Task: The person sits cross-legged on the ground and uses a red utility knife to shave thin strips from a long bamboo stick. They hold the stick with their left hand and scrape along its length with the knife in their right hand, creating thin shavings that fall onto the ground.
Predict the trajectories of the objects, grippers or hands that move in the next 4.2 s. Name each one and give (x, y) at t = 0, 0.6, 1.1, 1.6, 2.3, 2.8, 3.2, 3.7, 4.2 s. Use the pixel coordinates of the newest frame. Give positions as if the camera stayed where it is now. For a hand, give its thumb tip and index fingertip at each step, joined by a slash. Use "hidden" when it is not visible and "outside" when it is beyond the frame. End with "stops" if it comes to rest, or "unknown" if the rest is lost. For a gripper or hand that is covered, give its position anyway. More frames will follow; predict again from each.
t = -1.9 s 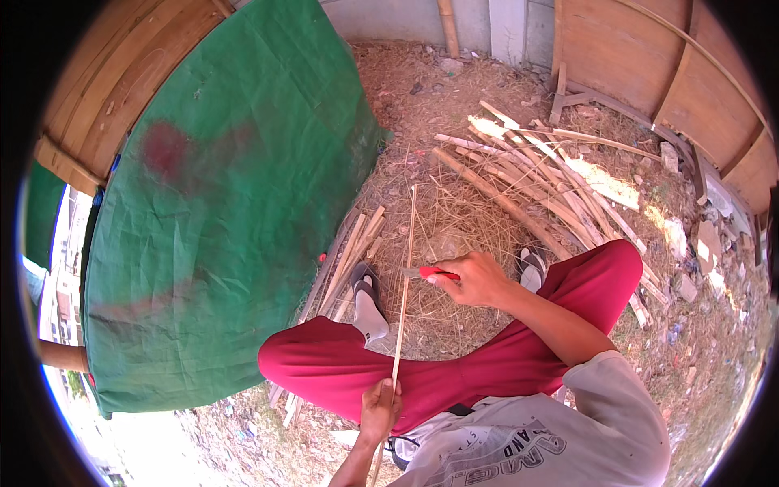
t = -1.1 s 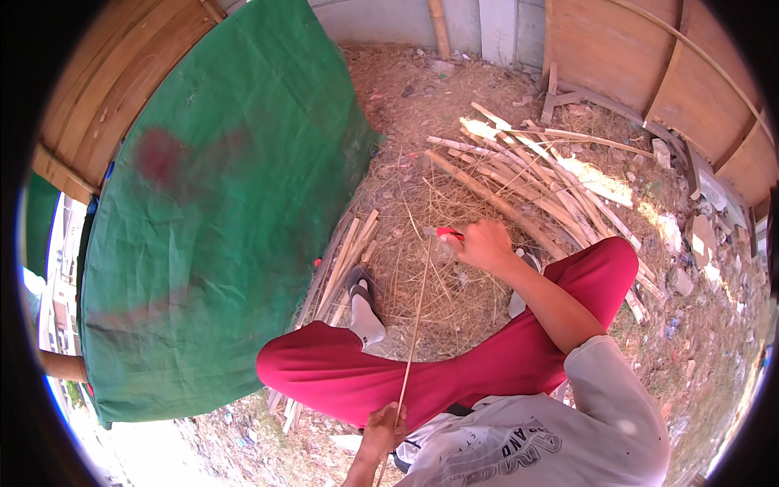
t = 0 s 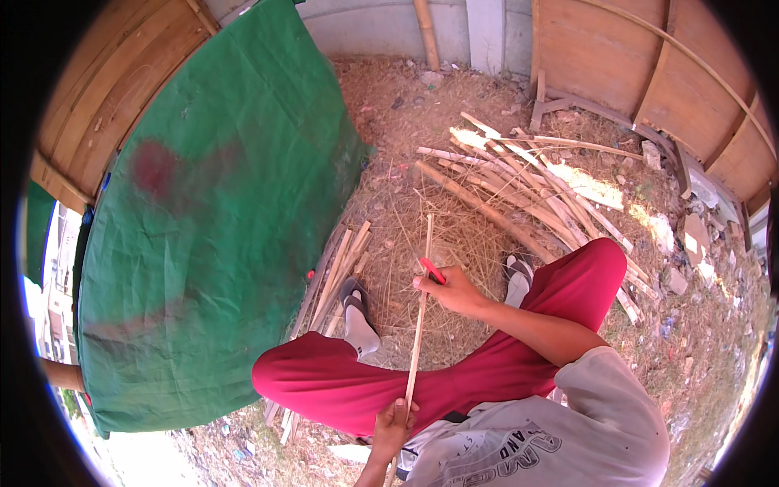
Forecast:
long flat bamboo strip: (414, 363) (413, 363) (413, 364) (410, 354) (380, 349) (356, 327) (256, 238) (475, 166) (450, 171)
red utility knife: (435, 272) (436, 270) (437, 269) (440, 265) (447, 257) (434, 280) (442, 255) (479, 218) (454, 239)
left hand: (402, 400)/(416, 410) (413, 405)/(418, 407) (411, 404)/(419, 405) (405, 404)/(402, 398) (365, 390)/(359, 378) (327, 365)/(331, 345) (333, 325)/(334, 308) (336, 397)/(316, 383) (453, 312)/(433, 300)
right hand: (415, 281)/(424, 296) (415, 279)/(423, 292) (415, 280)/(421, 291) (422, 272)/(419, 281) (430, 260)/(427, 269) (426, 286)/(428, 264) (430, 266)/(435, 261) (456, 214)/(451, 227) (430, 240)/(429, 252)

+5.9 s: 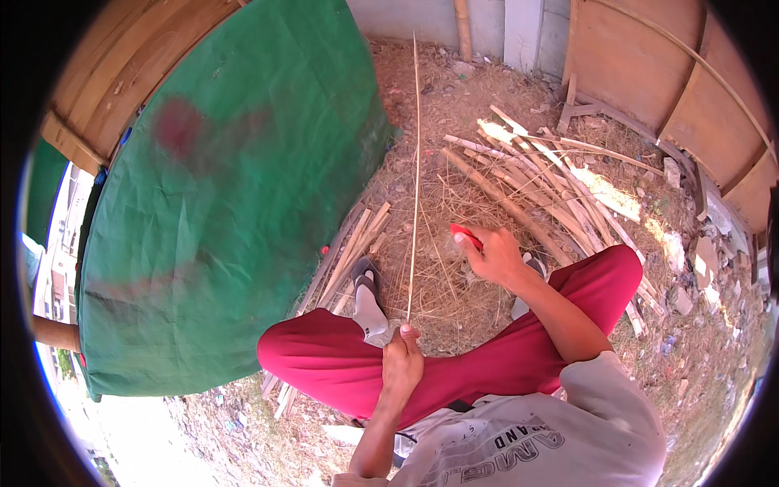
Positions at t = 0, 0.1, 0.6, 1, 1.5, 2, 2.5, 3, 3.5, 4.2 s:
long flat bamboo strip: (417, 183) (402, 182) (421, 178) (418, 196) (437, 215) (447, 259) (443, 302) (422, 321) (420, 226) (447, 192)
red utility knife: (466, 235) (437, 280) (433, 278) (437, 267) (451, 238) (473, 206) (493, 195) (507, 197) (487, 198) (462, 231)
left hand: (407, 325)/(415, 335) (404, 316)/(414, 325) (407, 315)/(410, 317) (414, 325)/(417, 333) (418, 352)/(419, 358) (396, 415)/(394, 415) (362, 463)/(365, 459) outside/(335, 485) (401, 404)/(398, 403) (444, 311)/(436, 316)
right hand: (454, 243)/(458, 234) (434, 284)/(440, 273) (429, 286)/(434, 269) (432, 281)/(438, 265) (446, 247)/(455, 238) (471, 209)/(483, 212) (484, 197)/(503, 207) (502, 193)/(516, 207) (482, 197)/(483, 207) (444, 239)/(440, 244)

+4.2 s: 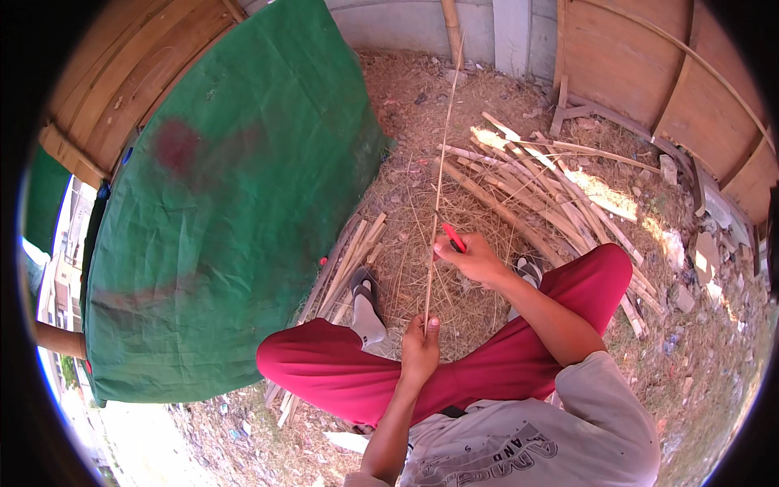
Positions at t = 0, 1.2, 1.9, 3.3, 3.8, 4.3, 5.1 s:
long flat bamboo strip: (438, 201) (443, 232) (395, 208) (404, 235) (420, 261) (422, 288) (433, 313)
red utility knife: (454, 239) (453, 230) (424, 283) (422, 264) (441, 232) (449, 225) (481, 203)
left hand: (437, 318)/(430, 322) (438, 361)/(433, 361) (401, 326)/(408, 335) (398, 359)/(410, 372) (394, 403)/(404, 412) (392, 442)/(395, 440) (366, 459)/(370, 460)
right hand: (436, 247)/(433, 251) (468, 236)/(470, 239) (421, 293)/(424, 279) (421, 269)/(425, 262) (437, 239)/(441, 232) (446, 227)/(452, 224) (473, 202)/(482, 198)

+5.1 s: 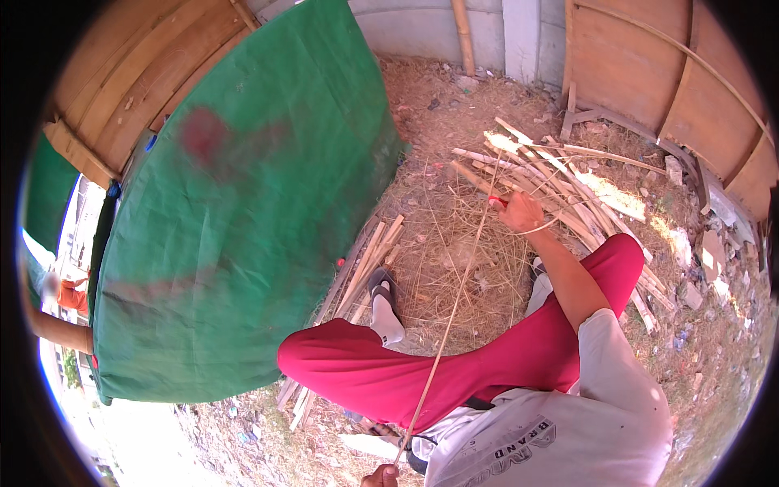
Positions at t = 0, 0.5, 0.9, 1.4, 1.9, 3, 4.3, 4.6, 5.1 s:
long flat bamboo strip: (454, 310) (453, 318) (407, 292) (451, 279) (450, 280) (466, 210) (400, 232) (420, 235) (407, 236)
red utility knife: (498, 202) (503, 175) (505, 174) (508, 172) (516, 173) (586, 167) (564, 186) (542, 198) (522, 191)
left hand: (388, 459)/(391, 460) (385, 465)/(388, 467) (365, 470)/(366, 471) (366, 473)/(376, 470) (343, 467)/(344, 462) (293, 307)/(295, 315) (456, 260)/(416, 232) (434, 232)/(425, 216) (368, 267)/(365, 253)
right hand: (491, 202)/(499, 198) (500, 175)/(512, 178) (528, 211)/(543, 205) (493, 161)/(485, 169) (501, 159)/(489, 167) (592, 130)/(588, 142) (564, 158)/(561, 163) (537, 169)/(531, 177) (507, 173)/(496, 179)

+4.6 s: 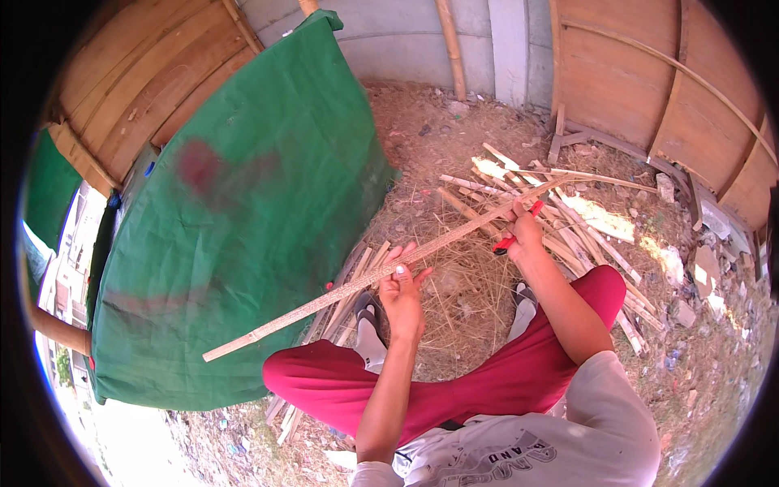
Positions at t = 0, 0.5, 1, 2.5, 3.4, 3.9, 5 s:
long flat bamboo strip: (396, 264) (381, 265) (389, 314) (393, 335) (388, 354) (399, 357) (405, 344)
red utility knife: (520, 226) (496, 221) (480, 239) (419, 284) (414, 302) (427, 292) (431, 293)
left hand: (406, 263)/(399, 247) (343, 293)/(342, 280) (378, 369)/(379, 357) (387, 362)/(395, 379) (382, 376)/(390, 395) (397, 366)/(404, 387) (396, 364)/(405, 385)
right hand: (516, 197)/(510, 206) (479, 205)/(471, 209) (468, 221)/(458, 233) (417, 292)/(421, 278) (412, 306)/(416, 298) (425, 299)/(432, 289) (426, 302)/(433, 291)

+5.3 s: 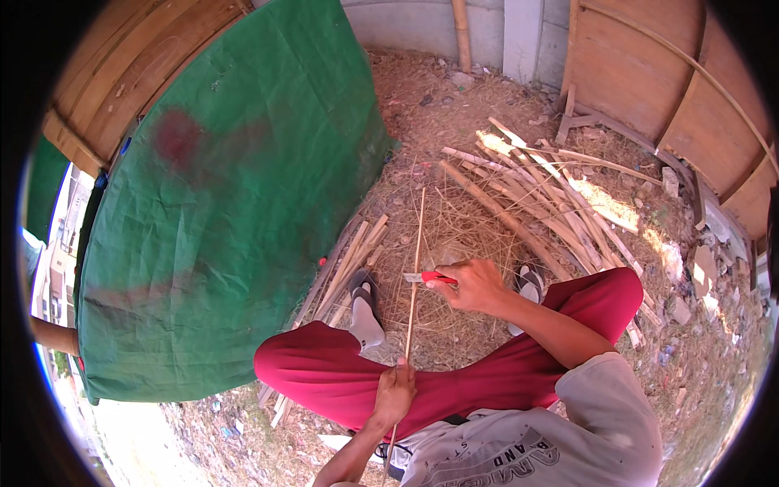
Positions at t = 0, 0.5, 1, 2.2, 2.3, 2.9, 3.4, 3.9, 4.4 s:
long flat bamboo strip: (409, 335) (410, 360) (402, 334) (411, 351) (398, 360) (399, 339) (406, 343) (403, 351) (409, 366)
red utility knife: (435, 278) (495, 202) (444, 270) (455, 240) (500, 203) (438, 275) (438, 274) (430, 273) (483, 214)
left hand: (402, 358)/(409, 380) (396, 393)/(402, 417) (398, 354)/(403, 372) (406, 382)/(398, 383) (393, 399)/(387, 401) (393, 365)/(403, 380) (397, 364)/(400, 385) (393, 376)/(392, 397) (390, 401)/(386, 420)
right hand: (431, 287)/(439, 275) (490, 205)/(504, 213) (440, 275)/(443, 266) (457, 243)/(466, 239) (488, 207)/(498, 209) (435, 283)/(437, 271) (436, 285)/(439, 268) (432, 279)/(437, 264) (476, 215)/(491, 223)

